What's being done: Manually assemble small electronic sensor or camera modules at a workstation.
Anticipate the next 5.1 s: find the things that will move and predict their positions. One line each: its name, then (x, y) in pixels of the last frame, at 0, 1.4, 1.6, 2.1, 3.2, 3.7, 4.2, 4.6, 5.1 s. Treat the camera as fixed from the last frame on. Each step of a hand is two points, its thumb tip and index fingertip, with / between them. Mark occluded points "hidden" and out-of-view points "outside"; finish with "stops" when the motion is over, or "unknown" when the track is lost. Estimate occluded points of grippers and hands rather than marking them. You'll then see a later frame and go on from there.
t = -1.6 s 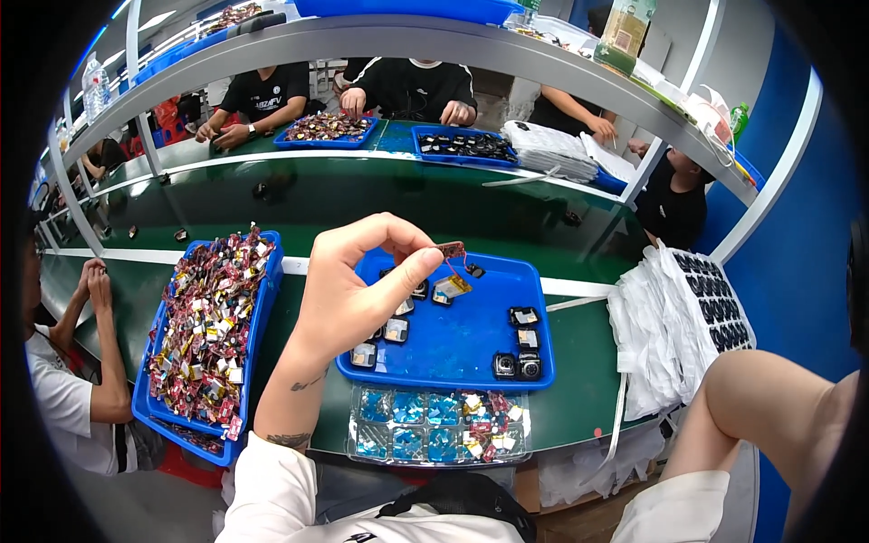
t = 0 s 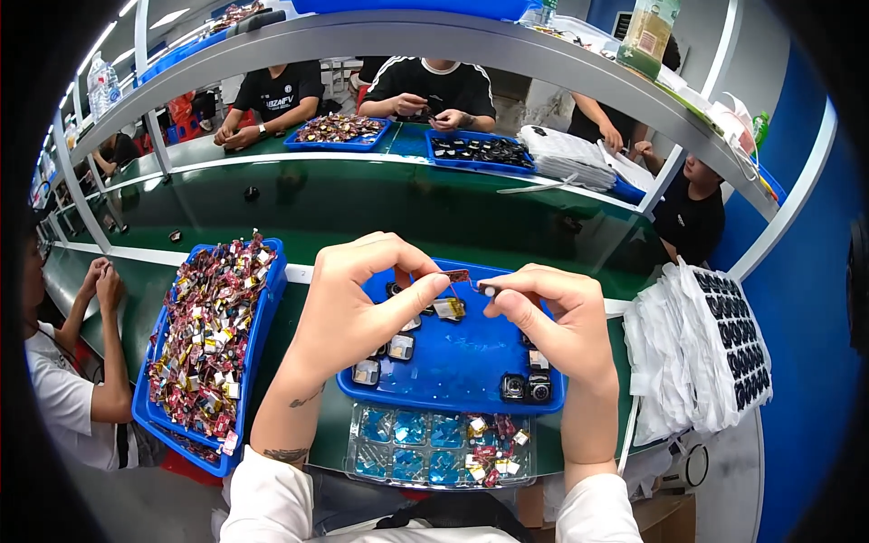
red circuit board with wired battery: (455, 282) (404, 262) (399, 265) (415, 271) (430, 280) (433, 282) (472, 277) (485, 283) (481, 280)
black square camera housing: (449, 311) (449, 311) (449, 311) (446, 310) (467, 280) (469, 283) (478, 269) stops
left hand: (434, 285)/(431, 277) (437, 265)/(433, 268) (441, 270)/(435, 271) (443, 275)/(436, 277) (447, 272)/(444, 269) (448, 274)/(448, 269) (455, 276)/(454, 265) (465, 286)/(457, 285) (460, 275)/(454, 257)
right hand: (494, 303)/(486, 286) (488, 336)/(492, 328) (489, 317)/(480, 301) (463, 316)/(459, 312) (473, 282)/(469, 255) (466, 286)/(462, 260) (487, 265)/(486, 250) (491, 269)/(494, 256) (482, 279)/(487, 261)

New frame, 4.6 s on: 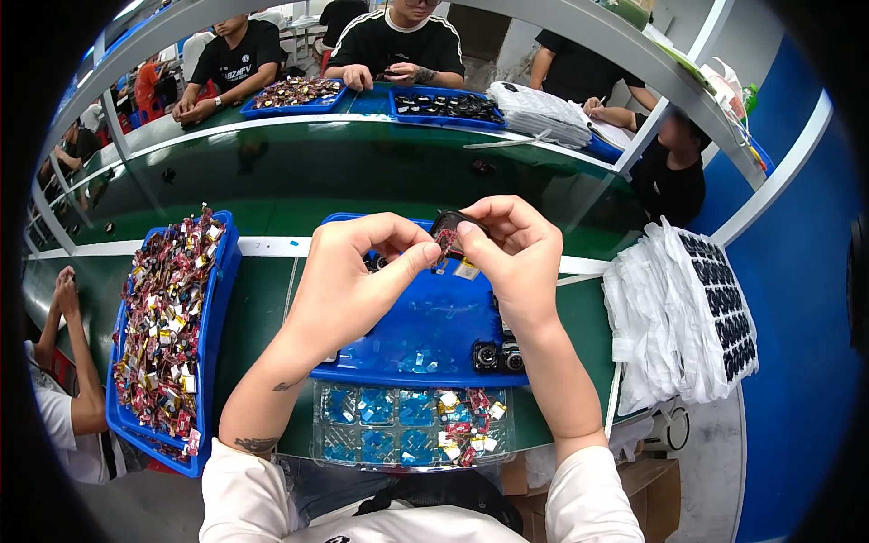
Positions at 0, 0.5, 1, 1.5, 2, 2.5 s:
red circuit board with wired battery: (449, 244) (444, 240) (336, 195) (337, 221) stops
black square camera housing: (449, 229) (445, 229) (332, 194) (335, 221) stops
left hand: (429, 248)/(420, 247) (423, 235)/(417, 215) (325, 187)/(315, 188) (465, 271)/(466, 261) (456, 416)/(457, 407) (450, 308)/(444, 302)
right hand: (459, 227)/(463, 213) (449, 239)/(454, 219) (456, 244)/(455, 228) (511, 217)/(510, 205) (500, 223)/(499, 211) (480, 328)/(480, 311)

